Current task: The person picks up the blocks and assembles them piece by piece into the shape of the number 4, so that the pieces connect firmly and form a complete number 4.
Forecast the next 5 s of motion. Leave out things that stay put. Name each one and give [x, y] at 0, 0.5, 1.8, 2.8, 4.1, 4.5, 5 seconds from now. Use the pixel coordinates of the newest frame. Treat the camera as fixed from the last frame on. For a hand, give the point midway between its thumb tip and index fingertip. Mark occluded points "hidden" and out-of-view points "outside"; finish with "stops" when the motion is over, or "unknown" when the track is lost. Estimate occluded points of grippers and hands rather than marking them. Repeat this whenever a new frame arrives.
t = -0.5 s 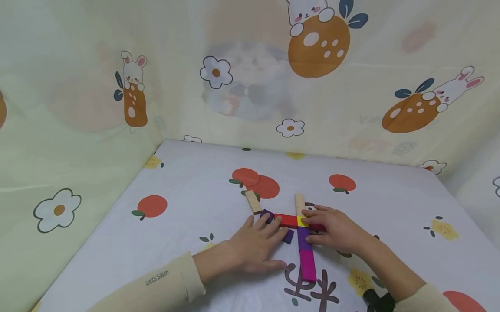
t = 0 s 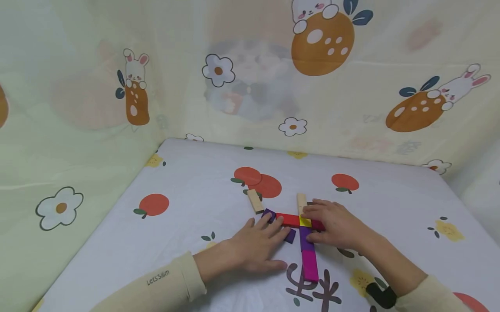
natural wood rectangular block: [255, 201] [255, 201] [255, 201] [277, 195] [274, 200] stops
right hand: [308, 225] [281, 200] [261, 199] [278, 198] [277, 200] [279, 197] [296, 212]

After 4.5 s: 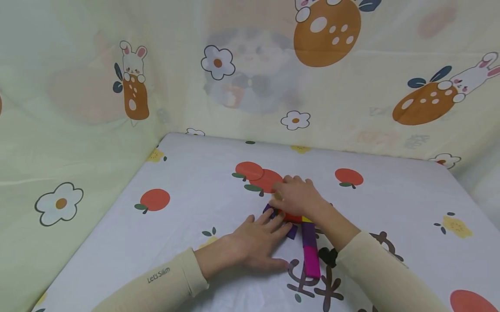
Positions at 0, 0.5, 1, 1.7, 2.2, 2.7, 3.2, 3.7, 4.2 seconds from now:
small dark purple cube: [291, 232] [291, 232] [296, 226] [303, 216] [295, 185] [287, 180] stops
right hand: [280, 194] [297, 209] [294, 228] [305, 213] [298, 184] [291, 180] stops

